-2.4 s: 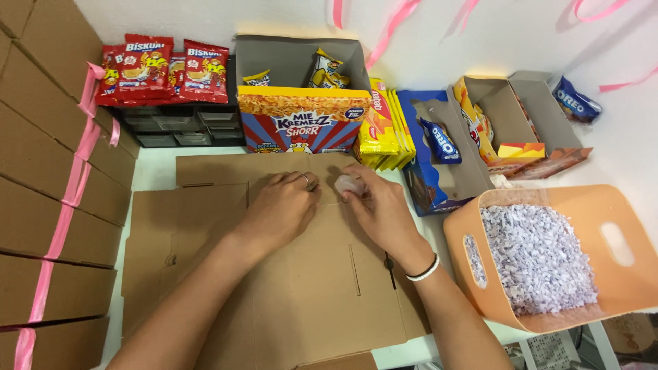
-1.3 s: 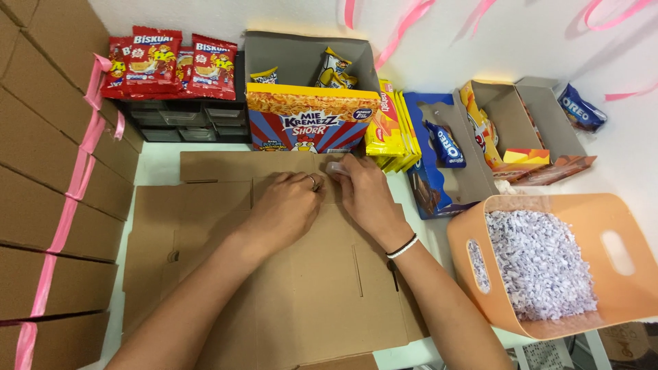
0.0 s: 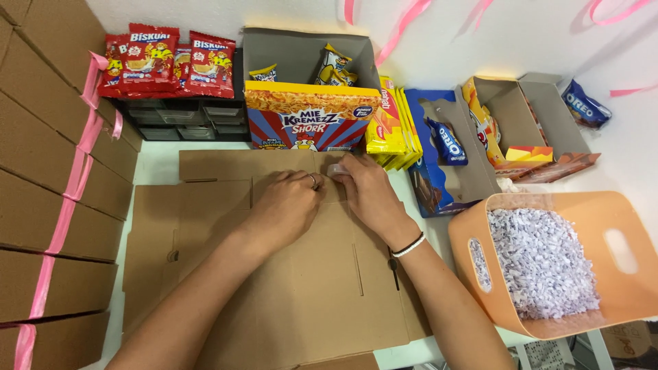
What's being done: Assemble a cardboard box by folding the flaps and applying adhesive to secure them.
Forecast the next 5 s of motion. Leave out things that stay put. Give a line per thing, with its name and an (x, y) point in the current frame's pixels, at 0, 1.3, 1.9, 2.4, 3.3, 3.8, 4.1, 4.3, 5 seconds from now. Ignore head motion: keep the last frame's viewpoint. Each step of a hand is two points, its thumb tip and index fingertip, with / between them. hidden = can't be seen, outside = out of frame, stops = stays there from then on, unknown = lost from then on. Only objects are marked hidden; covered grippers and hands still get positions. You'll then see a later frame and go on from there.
small translucent tape roll: (337, 171) (342, 186) (342, 165) (348, 184) (339, 165) (348, 188) (345, 191) (342, 190) (321, 196)
left hand: (318, 199)/(316, 201) (318, 197)/(319, 197) (317, 201)/(313, 201) (318, 200)/(317, 196) (318, 198)/(311, 204) (316, 197)/(324, 187) (321, 213)/(324, 184) stops
right hand: (343, 173)/(337, 177) (353, 191)/(347, 193) (344, 172)/(340, 167) (352, 188)/(345, 184) (345, 168)/(338, 169) (351, 190)/(347, 191) (349, 191)/(346, 200) (351, 190)/(346, 201) (324, 196)/(325, 204)

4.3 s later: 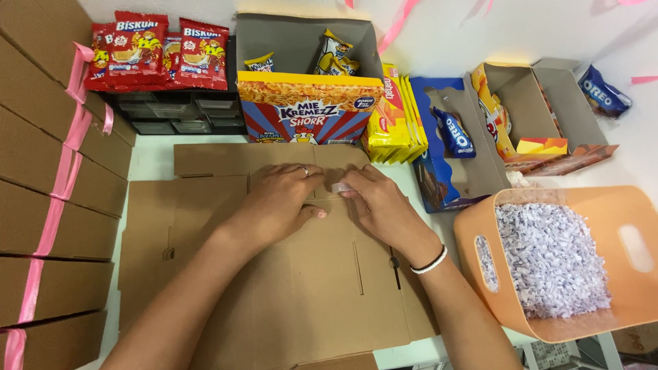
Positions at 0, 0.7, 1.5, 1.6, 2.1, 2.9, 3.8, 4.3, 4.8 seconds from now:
small translucent tape roll: (341, 188) (319, 194) (343, 191) (348, 190) (340, 180) (338, 169) (357, 168) (336, 194) (314, 215)
left hand: (318, 211)/(323, 179) (319, 212)/(322, 183) (319, 213)/(325, 183) (318, 213)/(325, 184) (318, 212)/(328, 181) (320, 213)/(324, 201) (316, 216)/(326, 162) (327, 221)/(317, 130) (234, 212)/(232, 176)
right hand: (351, 188)/(346, 199) (323, 194)/(323, 202) (347, 192)/(344, 201) (349, 191)/(348, 200) (340, 184)/(337, 184) (347, 171)/(342, 180) (355, 169)/(353, 171) (332, 200)/(334, 199) (322, 221)/(315, 219)

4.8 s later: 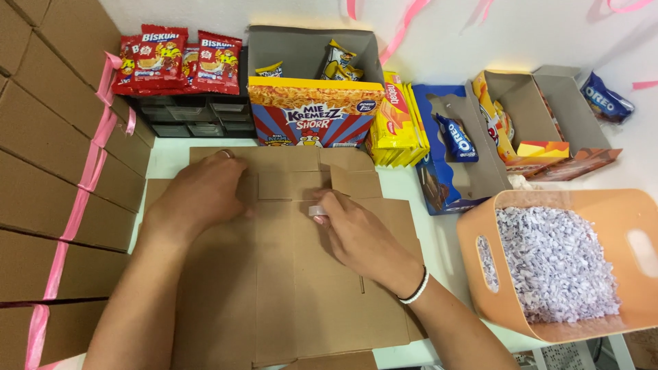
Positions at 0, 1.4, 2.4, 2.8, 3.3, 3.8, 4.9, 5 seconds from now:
small translucent tape roll: (318, 212) (332, 207) (286, 196) (287, 192) (309, 179) (316, 166) (281, 193) (280, 190)
left hand: (243, 209)/(242, 175) (292, 202)/(303, 169) (267, 178)/(287, 172) (313, 269)/(319, 253) (314, 284)/(324, 236) (339, 289)/(327, 220) (348, 311)/(322, 251) (348, 312)/(325, 240)
right hand: (326, 218)/(319, 215) (340, 216)/(334, 213) (291, 198)/(286, 198) (295, 199)/(291, 196) (318, 186)/(313, 187) (319, 173)/(318, 171) (288, 196)/(290, 196) (287, 194)/(288, 192)

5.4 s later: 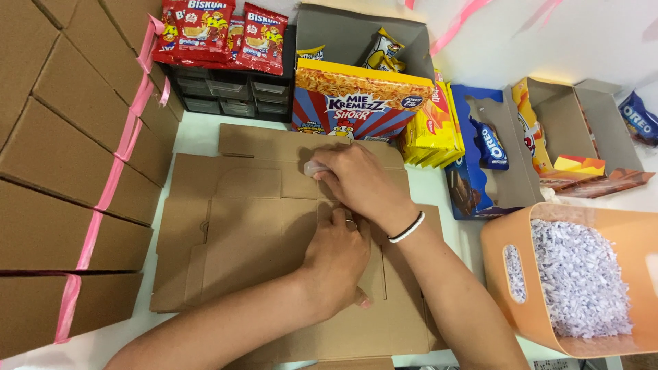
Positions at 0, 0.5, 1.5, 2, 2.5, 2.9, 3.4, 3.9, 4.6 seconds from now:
small translucent tape roll: (314, 169) (319, 171) (313, 167) (314, 155) (315, 190) (315, 184) (313, 171) (314, 159) (313, 188)
left hand: (365, 309)/(350, 237) (365, 310)/(351, 236) (365, 309)/(352, 228) (365, 311)/(354, 218) (366, 310)/(352, 220) (363, 309)/(347, 243) (362, 310)/(352, 235) (364, 308)/(352, 229) (363, 309)/(344, 250)
right hand: (321, 172)/(321, 173) (327, 177)/(327, 181) (324, 172)/(325, 175) (320, 166)/(318, 166) (320, 193)/(330, 197) (321, 190)/(330, 188) (319, 179)/(325, 176) (319, 167)/(322, 164) (319, 194)/(331, 193)

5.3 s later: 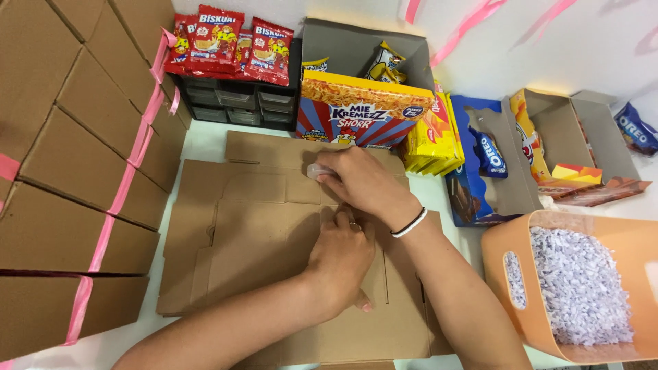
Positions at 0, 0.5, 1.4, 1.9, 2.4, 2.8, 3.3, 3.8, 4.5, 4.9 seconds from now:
small translucent tape roll: (318, 171) (318, 191) (320, 170) (321, 172) (319, 184) (319, 168) (333, 162) (345, 170) (326, 168) (325, 165)
left hand: (366, 314)/(356, 233) (365, 312)/(351, 236) (365, 313)/(354, 233) (366, 314)/(353, 239) (365, 313)/(355, 231) (367, 314)/(355, 230) (364, 314)/(357, 218) (367, 312)/(354, 206) (363, 314)/(352, 208) (365, 314)/(352, 211)
right hand: (322, 177)/(331, 177) (319, 194)/(328, 197) (322, 177)/(329, 175) (324, 177)/(324, 175) (326, 192)/(336, 192) (324, 176)/(330, 175) (336, 166)/(342, 172) (355, 173)/(357, 178) (341, 169)/(344, 174) (334, 170)/(331, 171)

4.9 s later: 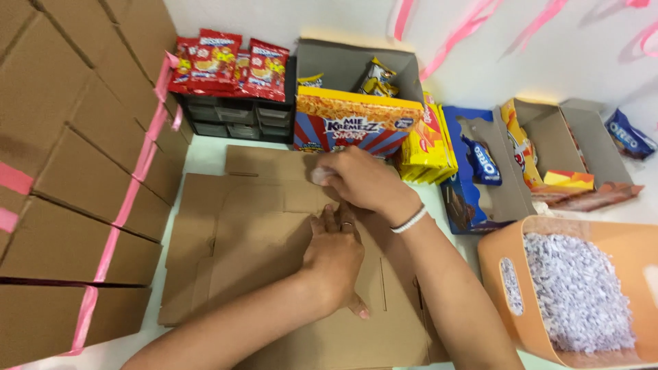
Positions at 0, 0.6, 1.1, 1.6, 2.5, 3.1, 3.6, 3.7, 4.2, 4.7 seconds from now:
flat brown cardboard box blank: (317, 268) (316, 267) (317, 268) (316, 267) (316, 267) (316, 268) (317, 268) (317, 268) (326, 281) (326, 276)
small translucent tape roll: (321, 176) (337, 180) (313, 180) (311, 204) (310, 178) (313, 197) (313, 179) (315, 176) (390, 182) (411, 201)
left hand: (363, 321)/(349, 220) (362, 319)/(350, 226) (362, 322)/(349, 221) (363, 320)/(343, 238) (362, 321)/(346, 237) (362, 320)/(345, 244) (360, 320)/(350, 231) (361, 319)/(350, 227) (354, 223)/(326, 171) (332, 213)/(321, 178)
right hand: (329, 180)/(327, 181) (354, 182)/(353, 188) (326, 182)/(323, 188) (318, 207)/(329, 209) (317, 181)/(319, 183) (319, 204)/(325, 203) (319, 186)/(322, 186) (322, 182)/(320, 184) (364, 182)/(379, 183) (392, 210)/(399, 197)

